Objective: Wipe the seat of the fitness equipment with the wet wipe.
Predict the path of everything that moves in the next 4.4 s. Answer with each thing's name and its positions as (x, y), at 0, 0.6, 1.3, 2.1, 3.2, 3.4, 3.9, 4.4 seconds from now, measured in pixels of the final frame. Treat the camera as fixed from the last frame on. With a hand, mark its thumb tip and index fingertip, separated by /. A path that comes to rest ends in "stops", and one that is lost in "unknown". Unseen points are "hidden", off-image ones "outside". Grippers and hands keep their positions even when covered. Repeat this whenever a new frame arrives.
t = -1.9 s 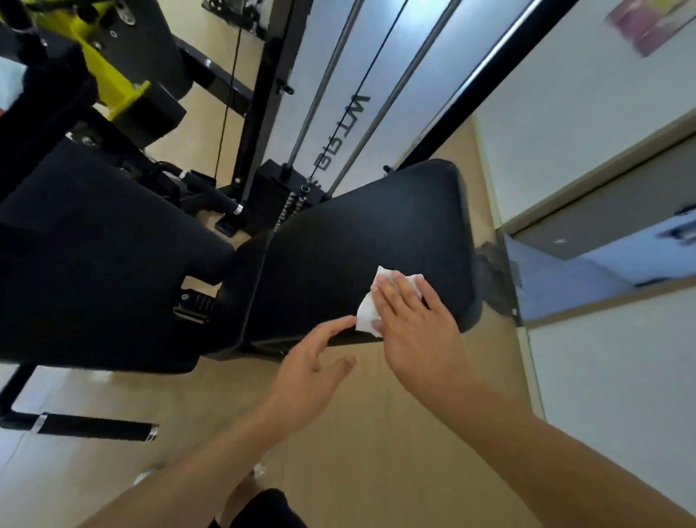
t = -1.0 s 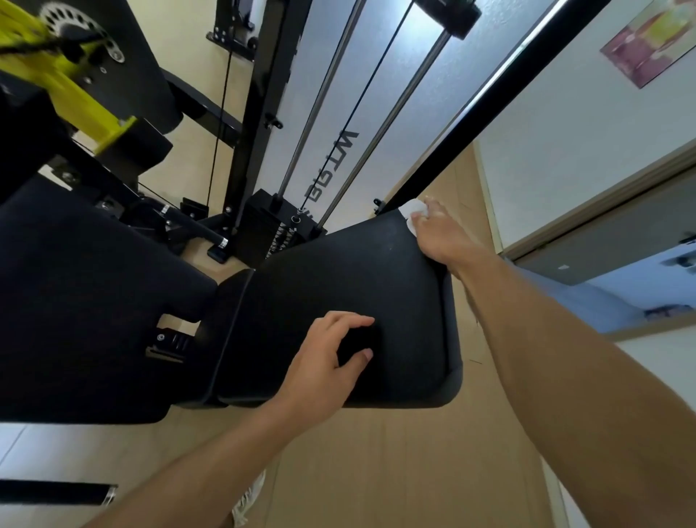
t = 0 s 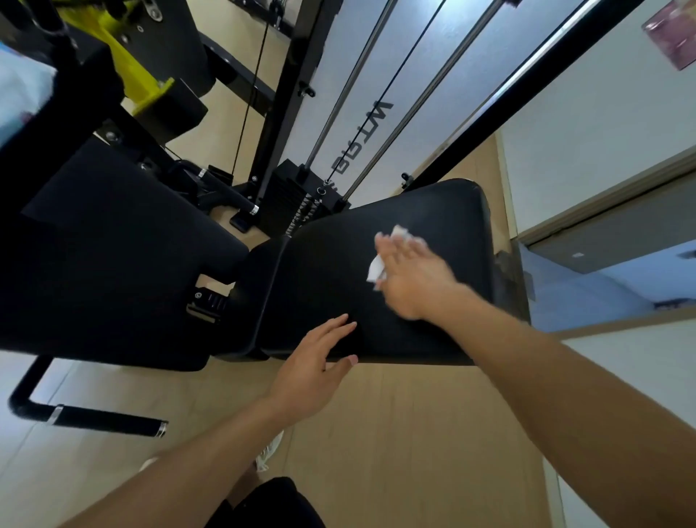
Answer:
white wet wipe: (385, 255) (325, 312) (284, 269) (258, 270) (237, 282) (230, 321) (217, 319) (216, 320)
left hand: (354, 355)/(355, 320) (309, 355)/(316, 322) (266, 327)/(266, 308) (224, 332)/(218, 318) (209, 311)/(216, 300) (201, 318)/(207, 308) (189, 330)/(192, 315) (182, 344)/(186, 332)
right hand: (382, 274)/(384, 231) (328, 337)/(318, 303) (287, 284)/(278, 264) (257, 275)/(256, 249) (237, 286)/(246, 264) (229, 329)/(231, 308) (215, 332)/(218, 311) (213, 331)/(218, 311)

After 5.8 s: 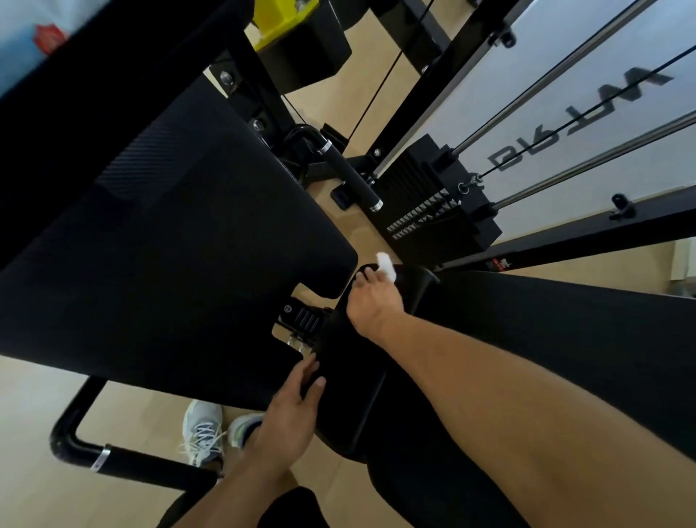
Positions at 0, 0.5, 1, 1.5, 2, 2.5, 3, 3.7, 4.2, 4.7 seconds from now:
white wet wipe: (384, 267) (394, 278) (325, 340) (326, 319) (327, 412) (424, 277) (313, 440) (220, 455) (159, 492) (187, 513)
left hand: (319, 376)/(316, 352) (310, 379)/(305, 352) (290, 391)/(280, 361) (255, 393)/(254, 367) (285, 437)/(289, 401) (293, 435)/(301, 406) (262, 458)/(274, 427) (154, 447)/(180, 451) (9, 455)/(125, 419) (62, 469)/(130, 460)
right hand: (360, 301)/(364, 284) (360, 307)/(359, 278) (323, 372)/(325, 352) (313, 351)/(319, 345) (325, 449)/(323, 420) (385, 315)/(415, 286) (286, 490)/(300, 425) (311, 417)/(272, 396) (245, 496)/(256, 434) (297, 453)/(261, 445)

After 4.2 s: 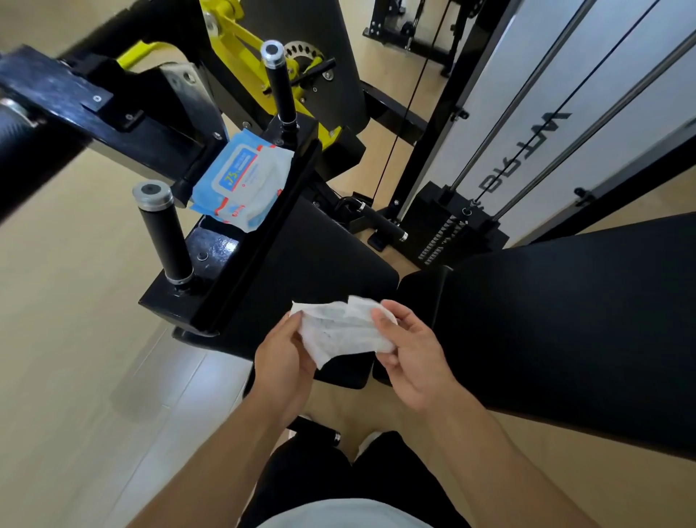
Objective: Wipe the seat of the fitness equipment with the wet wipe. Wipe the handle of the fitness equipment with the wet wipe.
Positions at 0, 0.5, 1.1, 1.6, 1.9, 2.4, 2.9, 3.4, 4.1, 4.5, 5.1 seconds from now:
white wet wipe: (343, 329) (348, 355) (389, 342) (407, 338) (393, 323) (362, 283) (396, 209) (360, 211) (372, 217) (370, 216) (381, 223)
left hand: (298, 317)/(323, 312) (308, 328)/(323, 335) (343, 334)/(366, 334) (396, 325)/(405, 337) (382, 313)/(382, 307) (339, 269)/(339, 271) (364, 236)/(361, 220) (349, 220)/(353, 198) stops
right hand: (374, 316)/(371, 309) (387, 329)/(370, 334) (432, 306)/(423, 302) (414, 374)/(404, 355) (402, 339)/(400, 331) (371, 277)/(366, 278) (404, 203)/(400, 209) (353, 212)/(362, 198) (370, 222)/(378, 220) (368, 222)/(375, 218) (375, 226)/(384, 225)

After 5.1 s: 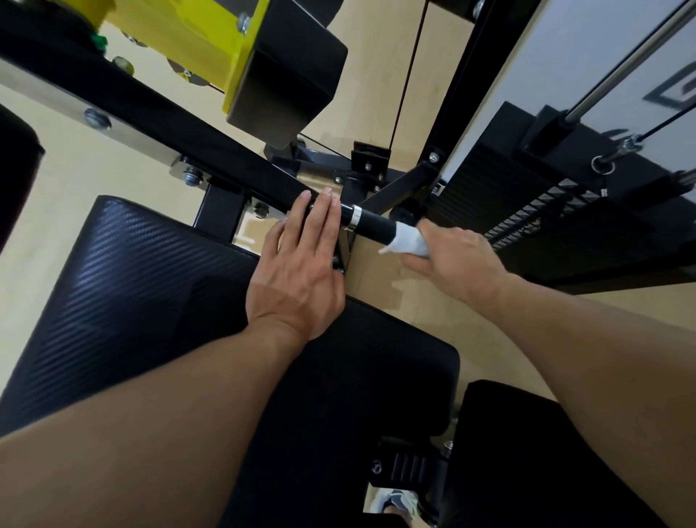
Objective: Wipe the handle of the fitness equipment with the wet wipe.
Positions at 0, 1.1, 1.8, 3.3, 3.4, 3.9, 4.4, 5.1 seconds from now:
white wet wipe: (407, 240) (348, 213) (366, 235) (401, 243) (358, 227) (352, 215) (349, 205) (348, 207)
right hand: (394, 252)/(416, 241) (335, 233)/(356, 218) (376, 236)/(382, 199) (398, 248)/(407, 232) (350, 243)/(368, 220) (351, 224)/(363, 217) (356, 219)/(367, 219) (353, 228)/(366, 219)

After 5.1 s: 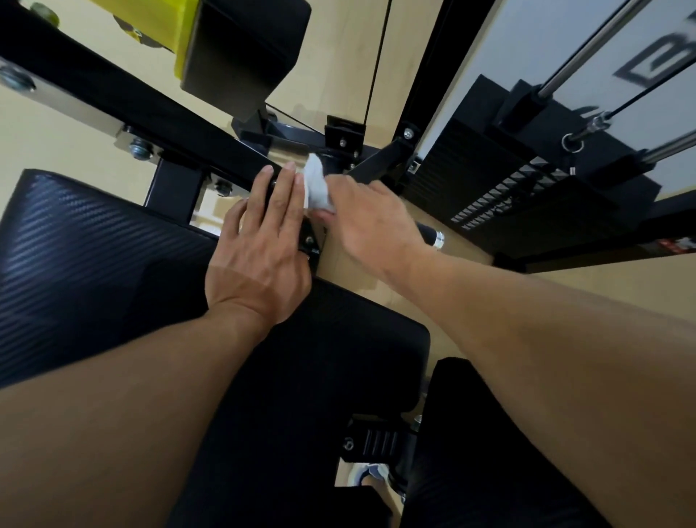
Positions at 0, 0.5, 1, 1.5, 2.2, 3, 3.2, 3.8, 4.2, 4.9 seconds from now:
white wet wipe: (315, 184) (303, 188) (440, 232) (262, 410) (259, 418) (274, 486) (298, 483) (302, 373) (265, 303) (288, 364)
left hand: (295, 243)/(289, 172) (295, 244)/(291, 173) (309, 252)/(290, 175) (203, 372)/(272, 369) (210, 418)/(223, 401) (261, 459)/(291, 439) (280, 464)/(309, 452) (222, 398)/(199, 349) (226, 391)/(203, 344) (224, 392)/(203, 344)
right hand: (321, 206)/(335, 196) (312, 203)/(316, 183) (438, 258)/(453, 249) (272, 407)/(239, 417) (303, 411)/(294, 405) (311, 477)/(314, 448) (282, 458)/(286, 448) (265, 414)/(285, 349) (235, 346)/(243, 285) (273, 401)/(264, 356)

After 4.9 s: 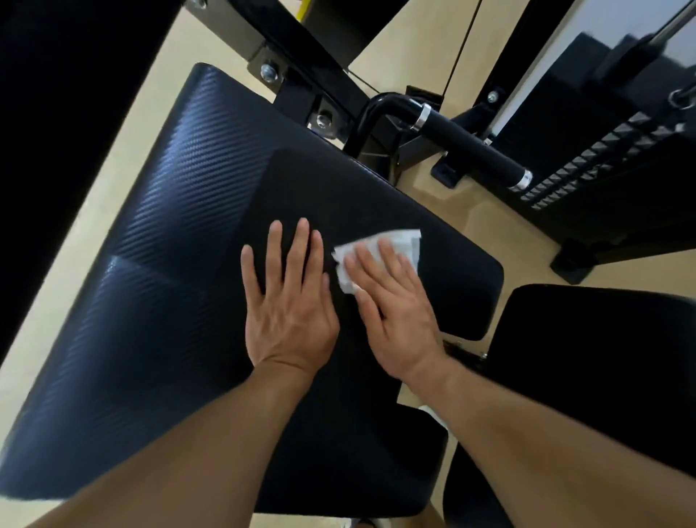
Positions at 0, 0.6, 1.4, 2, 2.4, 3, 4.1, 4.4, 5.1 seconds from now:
white wet wipe: (377, 259) (376, 342) (423, 275) (457, 254) (412, 237) (354, 196) (242, 221) (186, 136) (213, 307)
left hand: (319, 276)/(306, 234) (313, 425)/(328, 373) (359, 390)/(360, 330) (380, 398)/(364, 289) (379, 396)/(363, 290) (379, 393)/(361, 290) (350, 353)/(304, 253) (350, 356)/(303, 252) (340, 474)/(336, 410)
right hand: (362, 287)/(354, 253) (358, 369)/(370, 328) (414, 295)/(421, 264) (445, 279)/(459, 243) (405, 249)/(411, 221) (343, 220)/(351, 176) (252, 244)/(235, 229) (172, 180)/(155, 138) (222, 357)/(205, 298)

